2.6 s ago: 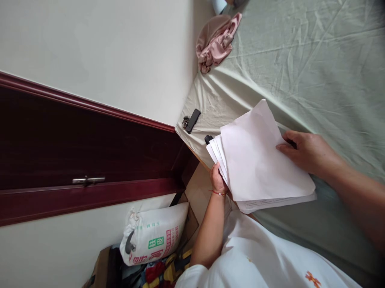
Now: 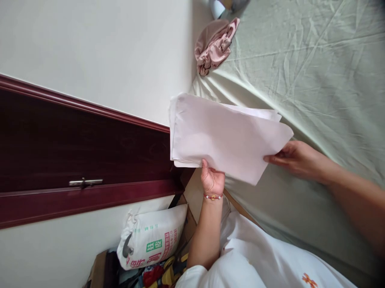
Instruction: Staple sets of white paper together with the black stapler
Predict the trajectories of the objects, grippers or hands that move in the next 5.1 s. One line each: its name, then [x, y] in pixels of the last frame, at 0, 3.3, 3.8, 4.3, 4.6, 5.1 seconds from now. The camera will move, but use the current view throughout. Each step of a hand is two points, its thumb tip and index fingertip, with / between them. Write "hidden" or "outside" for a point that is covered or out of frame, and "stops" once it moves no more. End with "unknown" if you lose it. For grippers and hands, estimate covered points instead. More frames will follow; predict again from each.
stack of white paper: [226, 138] hidden [246, 149] [252, 168] [256, 192] [261, 194]

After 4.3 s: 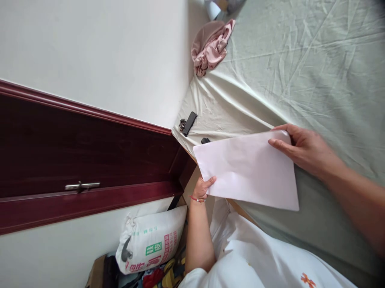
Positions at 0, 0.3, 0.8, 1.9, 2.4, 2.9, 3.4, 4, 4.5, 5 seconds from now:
stack of white paper: [250, 168] [254, 192] [260, 194] [259, 173] [262, 173] [262, 173] [263, 173] [262, 147] [256, 175] [255, 171]
black stapler: [206, 141] [206, 141] [206, 141] [210, 146] [211, 149] [210, 150] [211, 150] [213, 151] [207, 144] [207, 144]
left hand: [216, 176]/[214, 170] [216, 186]/[217, 180] [219, 184]/[219, 180] [210, 145]/[208, 141] [207, 157]/[204, 151] [208, 156]/[205, 151] [212, 156]/[208, 152] [209, 157]/[206, 152] [213, 158]/[208, 152] [210, 159]/[205, 157]

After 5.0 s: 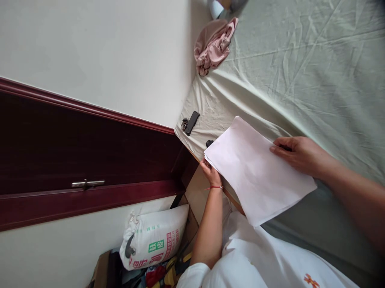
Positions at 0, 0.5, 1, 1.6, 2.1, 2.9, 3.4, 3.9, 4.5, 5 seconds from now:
left hand: [212, 159]/[207, 156] [204, 162]/[213, 162] [215, 163]/[214, 164] [212, 164]/[211, 171] [207, 164]/[210, 163] [208, 161]/[210, 159] [207, 161]/[209, 158] [206, 161]/[209, 158] [205, 162]/[208, 157] [202, 163]/[209, 156]
right hand: [268, 149]/[272, 156] [266, 149]/[272, 157] [268, 155]/[271, 158] [270, 154]/[280, 159] [270, 155]/[278, 160] [269, 155]/[280, 159] [268, 153]/[278, 160] [268, 155]/[268, 157] [269, 151]/[264, 156] [270, 153]/[265, 158]

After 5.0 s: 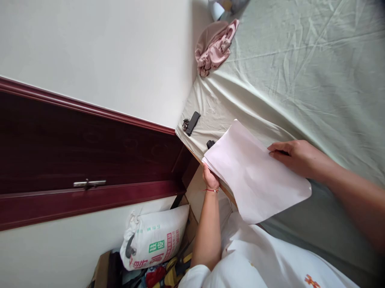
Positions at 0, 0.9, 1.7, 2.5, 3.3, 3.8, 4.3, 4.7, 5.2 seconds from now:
stack of white paper: [254, 173] [254, 174] [252, 176] [251, 178] [247, 174] [251, 173] [254, 178] [256, 179] [256, 174]
left hand: [202, 163]/[210, 156] [204, 162]/[210, 157] [203, 162]/[209, 157] [208, 161]/[213, 158] [200, 162]/[206, 155] [195, 163]/[199, 152] [201, 165]/[203, 159] [195, 161]/[204, 160] [211, 158]/[213, 155]
right hand: [270, 153]/[266, 158] [269, 154]/[264, 159] [269, 155]/[263, 159] [267, 160]/[263, 163] [265, 168]/[270, 168] [266, 173]/[265, 175] [266, 170]/[266, 173] [266, 171]/[264, 174] [265, 166]/[257, 164]

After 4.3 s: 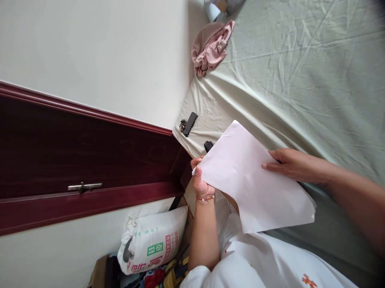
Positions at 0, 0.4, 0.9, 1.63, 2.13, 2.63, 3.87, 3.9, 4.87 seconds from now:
stack of white paper: [251, 178] [253, 180] [253, 175] [243, 166] [247, 171] [250, 176] [253, 174] [254, 175] [270, 183]
left hand: [198, 166]/[200, 161] [192, 163]/[201, 161] [208, 159]/[210, 156] [201, 158]/[206, 153] [205, 164]/[199, 154] [204, 166]/[198, 158] [205, 157]/[208, 157] [206, 157]/[208, 157] [220, 163]/[218, 168]
right hand: [263, 171]/[263, 173] [263, 171]/[261, 174] [262, 167]/[254, 165] [262, 165]/[252, 160] [263, 174]/[259, 177] [263, 175]/[258, 174] unknown

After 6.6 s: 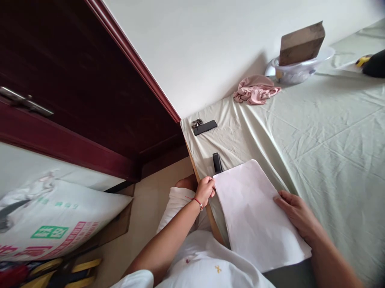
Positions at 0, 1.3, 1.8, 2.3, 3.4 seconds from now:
stack of white paper: [257, 214] [240, 205] [246, 213] [246, 207] [251, 213]
left hand: [218, 178]/[214, 183] [211, 170]/[215, 167] [212, 169]/[214, 172] [212, 169]/[215, 170] [207, 172]/[217, 162]

